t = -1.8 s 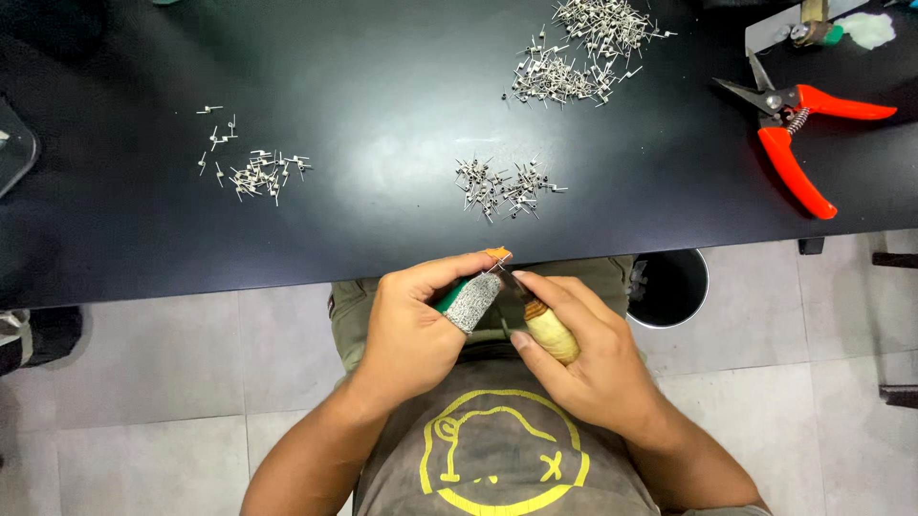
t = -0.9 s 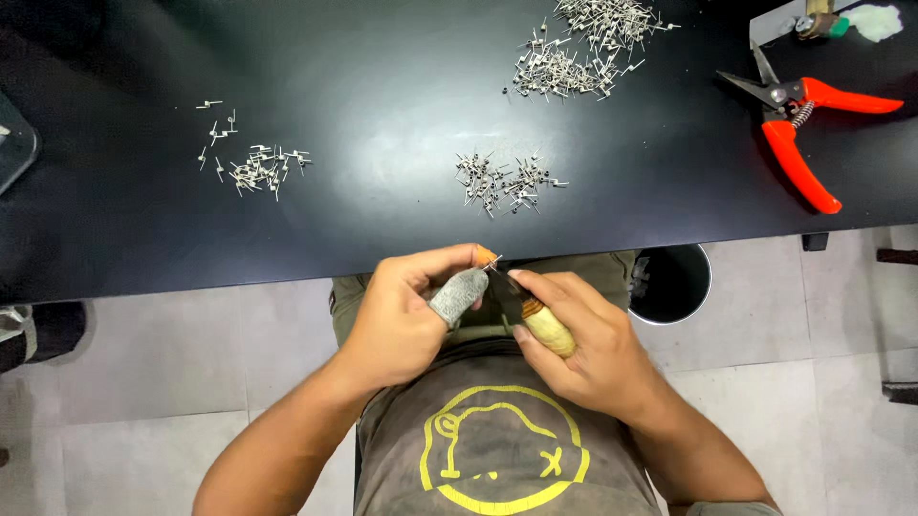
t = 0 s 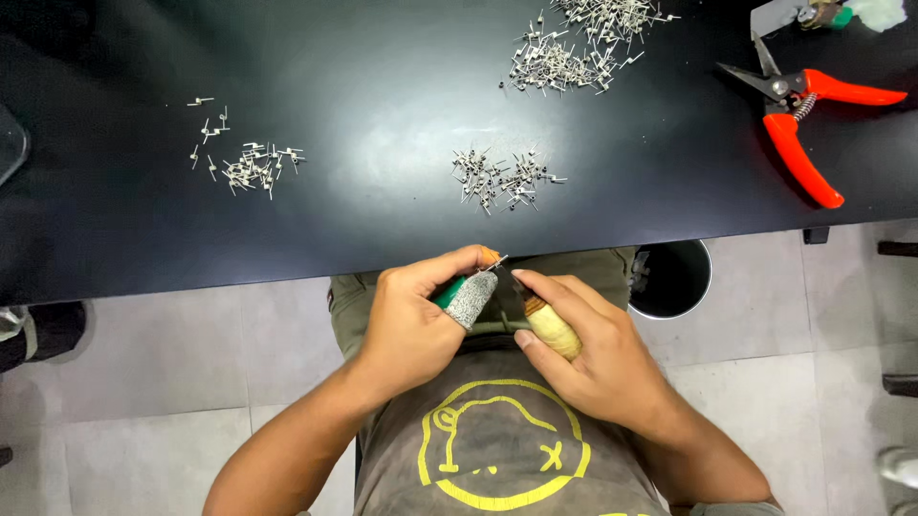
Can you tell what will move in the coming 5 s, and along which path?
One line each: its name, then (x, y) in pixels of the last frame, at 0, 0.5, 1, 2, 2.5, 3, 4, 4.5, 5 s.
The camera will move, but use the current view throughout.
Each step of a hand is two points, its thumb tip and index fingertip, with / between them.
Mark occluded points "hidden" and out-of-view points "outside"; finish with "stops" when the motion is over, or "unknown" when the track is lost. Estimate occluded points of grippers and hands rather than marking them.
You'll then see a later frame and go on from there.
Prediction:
pliers with yellow padded handle: (539, 311) (546, 311) (538, 316) (582, 344) (582, 366) (625, 183) (656, 155) stops
red-handled snips: (798, 102) (798, 102) (798, 102) (798, 102) (798, 102) (798, 102) (583, 281) (572, 284) (846, 142)
small green-handled tool: (448, 294) (457, 299) (450, 309) hidden hidden hidden (526, 292) (523, 290) (451, 276)
small metal torsion spring: (498, 262) (495, 263) (483, 273) (480, 397) (487, 395) hidden hidden hidden hidden
left hand: (476, 291)/(501, 266) (465, 286)/(478, 265) (478, 297)/(470, 261) (473, 393)/(464, 384) (479, 401)/(469, 404) (490, 332)/(478, 313) (519, 232)/(533, 234) (518, 237)/(528, 229) (457, 223)/(465, 217)
right hand: (523, 333)/(517, 274) (528, 336)/(520, 275) (524, 338)/(513, 283) (573, 355)/(551, 345) (574, 376)/(544, 363) (615, 212)/(622, 146) (568, 317)/(580, 232) (558, 317)/(564, 234) (803, 185)/(857, 101)

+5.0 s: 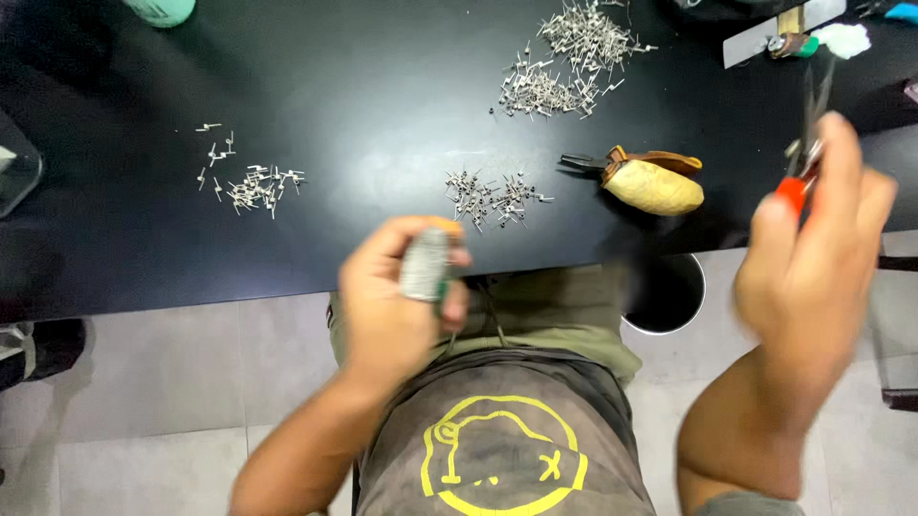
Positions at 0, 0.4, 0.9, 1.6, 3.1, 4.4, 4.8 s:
pliers with yellow padded handle: (634, 178) (634, 178) (587, 185) (572, 197) (619, 282) (530, 320) (528, 320)
red-handled snips: (803, 165) (757, 138) stops
small green-handled tool: (442, 291) (233, 212) (319, 271) (383, 284) hidden hidden (434, 304)
small metal torsion spring: hidden hidden hidden hidden (550, 296) (492, 261) (485, 268)
left hand: (447, 241)/(455, 236) (261, 190)/(245, 172) (357, 248)/(343, 221) (421, 265)/(418, 238) (499, 305)/(533, 295) (454, 290)/(478, 258) (463, 291)/(483, 279)
right hand: (768, 204)/(812, 128) (653, 185)/(659, 119) (564, 209)/(570, 166) (561, 213)/(556, 190) (551, 293)/(587, 272) (514, 336)/(513, 279) (515, 333)/(511, 280)

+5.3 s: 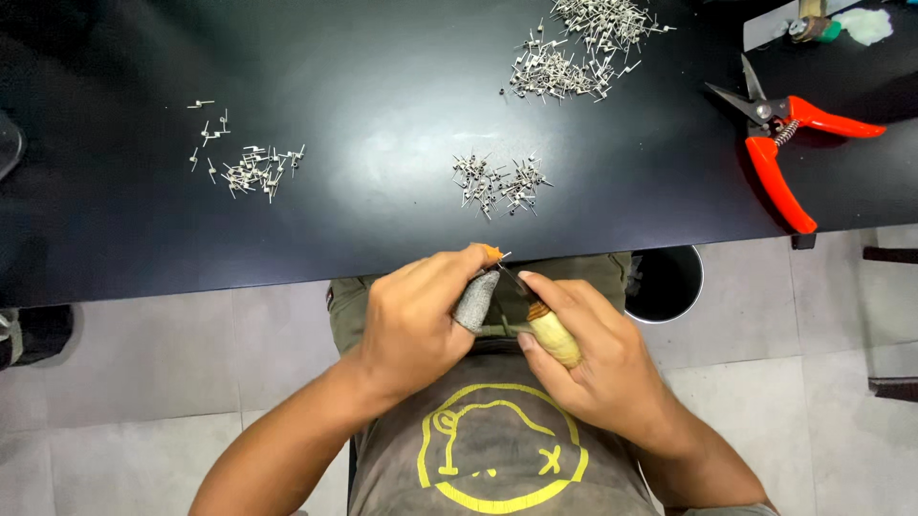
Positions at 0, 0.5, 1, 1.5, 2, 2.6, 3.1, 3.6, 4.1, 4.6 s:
pliers with yellow padded handle: (542, 317) (541, 314) (544, 312) (541, 319) (540, 314) (546, 316) (544, 321) (585, 318) (576, 366) (570, 369)
small metal torsion spring: (502, 259) (498, 261) (487, 254) (498, 264) (500, 267) (500, 265) (495, 304) (488, 351) (481, 411) (480, 405)
left hand: (454, 293)/(493, 260) (475, 285)/(494, 257) (482, 280)/(490, 257) (478, 285)/(495, 264) (469, 296)/(498, 265) (471, 289)/(493, 273) (489, 280)/(494, 276) (474, 348)/(468, 335) (466, 427)/(465, 430) (470, 414)/(468, 420)
right hand: (527, 335)/(526, 276) (525, 335)/(520, 275) (526, 336)/(520, 277) (525, 339)/(518, 281) (526, 338)/(518, 279) (528, 337)/(519, 277) (532, 334)/(522, 282) (573, 330)/(551, 305) (562, 379)/(532, 372) (554, 383)/(534, 364)

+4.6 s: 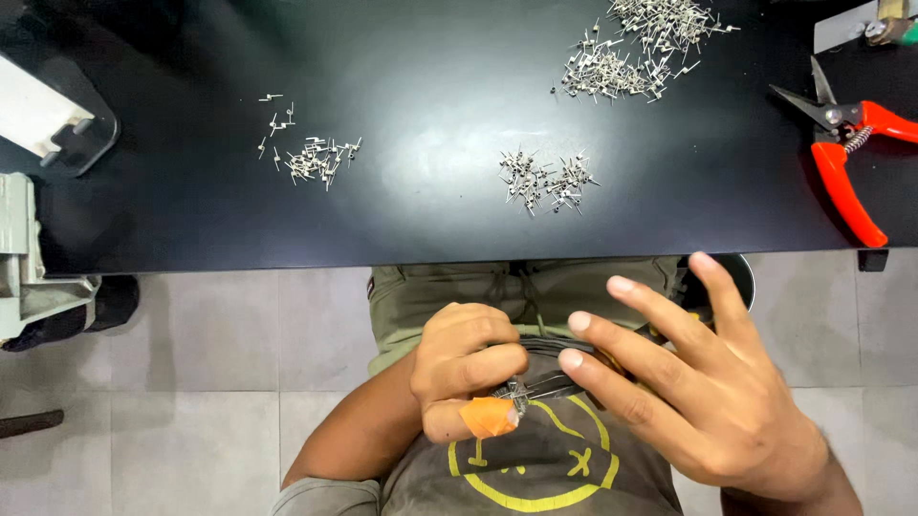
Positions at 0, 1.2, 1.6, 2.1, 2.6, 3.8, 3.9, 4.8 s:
pliers with yellow padded handle: (610, 365) (589, 200) (646, 161) (619, 166) (724, 176) (575, 312) stops
small green-handled tool: hidden (298, 192) (427, 260) (478, 276) (522, 297) (485, 285) (485, 285) hidden
left hand: (505, 401)/(503, 406) (309, 172)/(302, 135) (473, 247)/(455, 202) (515, 264)/(515, 233) (555, 283)/(567, 269) (522, 279)/(530, 250) (521, 282)/(534, 249) (514, 266)/(530, 251)
right hand: (592, 378)/(573, 357) (589, 216)/(589, 191) (604, 179)/(619, 155) (603, 194)/(605, 149) (623, 210)/(667, 159) (552, 331)/(557, 274) stops

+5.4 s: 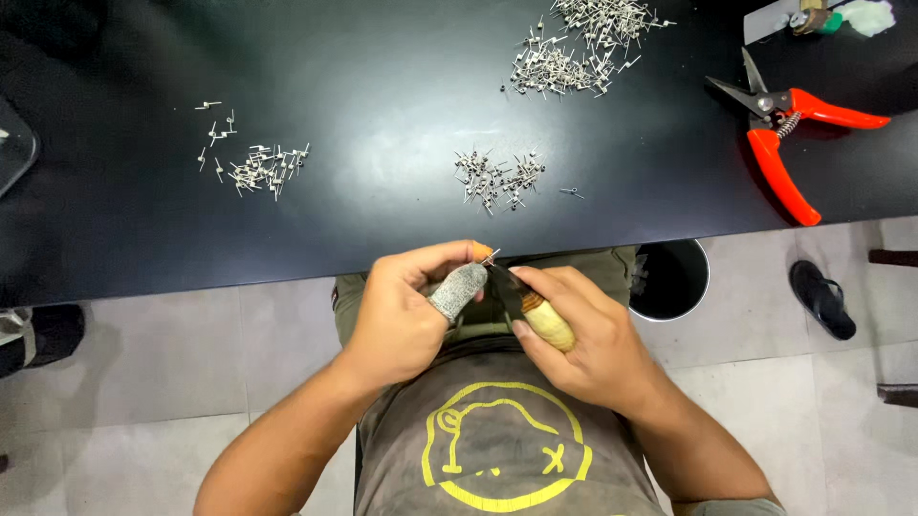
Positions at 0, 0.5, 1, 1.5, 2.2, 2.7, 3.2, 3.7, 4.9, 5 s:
pliers with yellow padded handle: (536, 308) (543, 311) (538, 310) (538, 308) (543, 309) (541, 319) (565, 315) (590, 360) (566, 372) (565, 371)
small green-handled tool: hidden (445, 284) (447, 286) (449, 289) (462, 306) (471, 318) hidden hidden hidden hidden
small metal torsion spring: (492, 258) (492, 251) (496, 256) (494, 259) (493, 259) (492, 297) (492, 345) (491, 409) (491, 398) (491, 397)
left hand: (484, 276)/(495, 262) (478, 277)/(491, 251) (471, 278)/(487, 254) (472, 288)/(492, 256) (472, 278)/(490, 267) (481, 282)/(488, 269) (469, 338)/(481, 328) (474, 434)/(472, 434) (474, 419)/(458, 423) (473, 421)/(456, 423)
right hand: (522, 325)/(517, 272) (526, 332)/(521, 276) (522, 330)/(520, 274) (523, 331)/(517, 274) (526, 333)/(521, 279) (529, 334)/(518, 283) (564, 325)/(545, 294) (581, 375)/(552, 366) (584, 382)/(556, 354) (600, 374)/(558, 343)

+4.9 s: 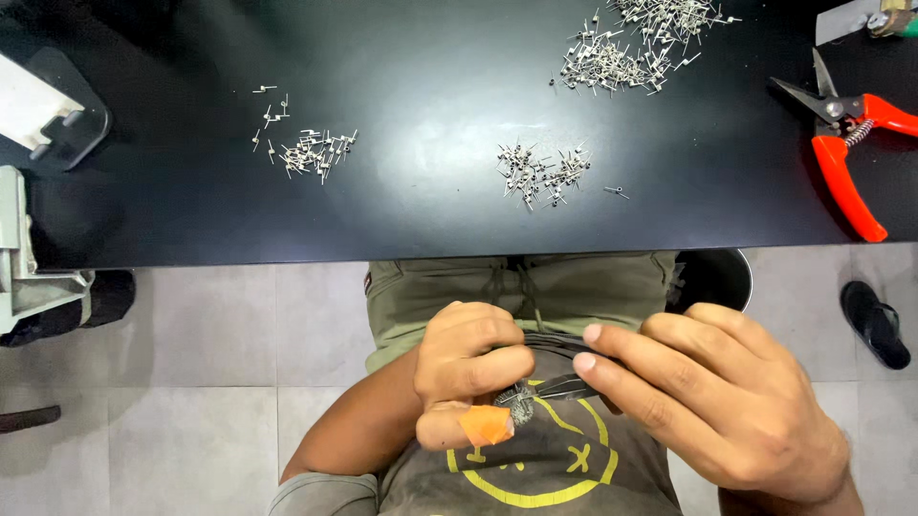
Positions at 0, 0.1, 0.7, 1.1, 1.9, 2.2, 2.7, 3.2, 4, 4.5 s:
pliers with yellow padded handle: (600, 376) (599, 375) (749, 154) stops
red-handled snips: (848, 125) (848, 125) (848, 125) (902, 195) (595, 326) (594, 326) (786, 280) (729, 302) (594, 325) (590, 320)
small green-handled tool: hidden hidden (532, 312) (544, 293) (556, 304) (555, 304) (536, 278) (540, 285) (547, 305) (548, 299)
left hand: (502, 414)/(487, 416) (501, 416)/(484, 416) (563, 260)/(575, 269) (558, 228)/(562, 237) (569, 245)/(552, 260) (564, 243)/(553, 260) (522, 218)/(516, 245) (526, 231)/(520, 251) (558, 249)/(545, 260) (541, 234)/(532, 260)
right hand: (617, 387)/(589, 357) (634, 381)/(592, 346) (830, 167)/(873, 101) (841, 266)/(906, 163) (573, 368)/(610, 284) (575, 367)/(609, 285) (769, 323)/(812, 237) (711, 350)/(764, 255) (575, 365)/(606, 283) (582, 358)/(604, 283)

